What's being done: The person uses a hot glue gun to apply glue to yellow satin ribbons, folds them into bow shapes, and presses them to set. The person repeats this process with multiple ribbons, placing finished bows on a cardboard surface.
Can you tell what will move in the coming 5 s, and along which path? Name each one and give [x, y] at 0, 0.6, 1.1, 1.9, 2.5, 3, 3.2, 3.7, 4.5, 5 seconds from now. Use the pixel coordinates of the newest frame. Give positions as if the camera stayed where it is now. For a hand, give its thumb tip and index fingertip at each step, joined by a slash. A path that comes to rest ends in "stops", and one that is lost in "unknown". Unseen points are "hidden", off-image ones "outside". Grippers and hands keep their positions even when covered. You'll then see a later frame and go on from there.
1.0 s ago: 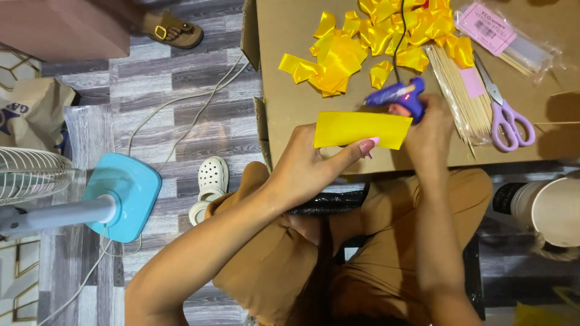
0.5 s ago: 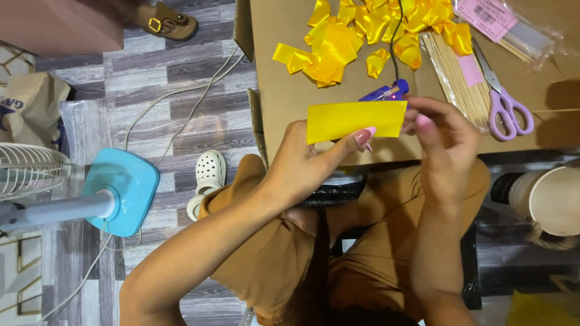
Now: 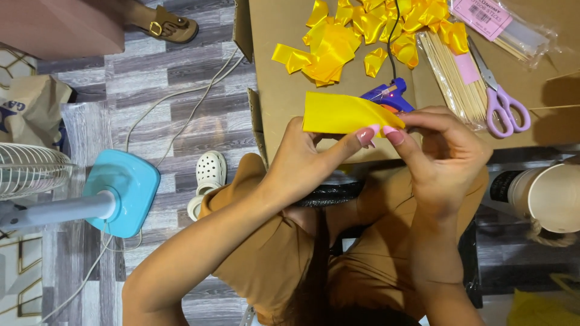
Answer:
yellow satin ribbon piece: [350, 114] [343, 120] [340, 121] [346, 120] [344, 118] [345, 119] [347, 119] [348, 119] [350, 119] [352, 109]
right hand: [386, 128]/[402, 118] [396, 119]/[398, 117] [389, 125]/[389, 118] [414, 120]/[401, 126] [393, 127]/[396, 125] [392, 124]/[401, 123] [393, 124]/[402, 123] [388, 126]/[397, 121] [391, 126]/[402, 122] [394, 125]/[404, 124]

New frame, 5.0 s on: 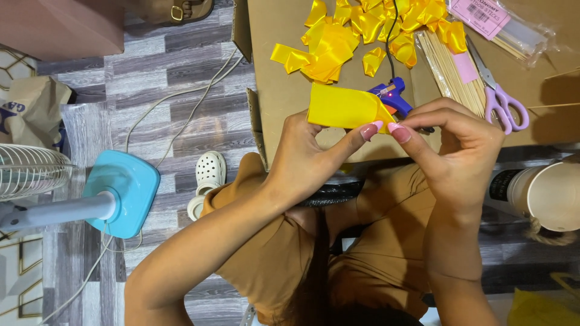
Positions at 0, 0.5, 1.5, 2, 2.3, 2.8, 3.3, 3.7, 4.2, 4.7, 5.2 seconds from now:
yellow satin ribbon piece: [349, 109] [361, 121] [373, 132] [367, 130] [363, 133] [357, 141] [353, 146] [351, 153] [343, 150] [358, 149] [361, 138]
left hand: [376, 127]/[380, 115] [380, 144]/[384, 133] [362, 117]/[359, 135] [353, 109]/[362, 105] [350, 109]/[362, 103] [349, 106]/[362, 106] [350, 107]/[361, 112] [354, 112]/[361, 125] [341, 113]/[350, 112] [357, 117]/[363, 121] [364, 126]/[361, 124]
right hand: [392, 124]/[401, 123] [387, 128]/[391, 124] [394, 107]/[387, 93] [374, 109]/[381, 98] [375, 114]/[377, 109] [367, 120]/[362, 118] [368, 125]/[360, 127] [369, 167]/[365, 143] [366, 137]/[357, 140] [373, 137]/[371, 129] [386, 122]/[387, 120]

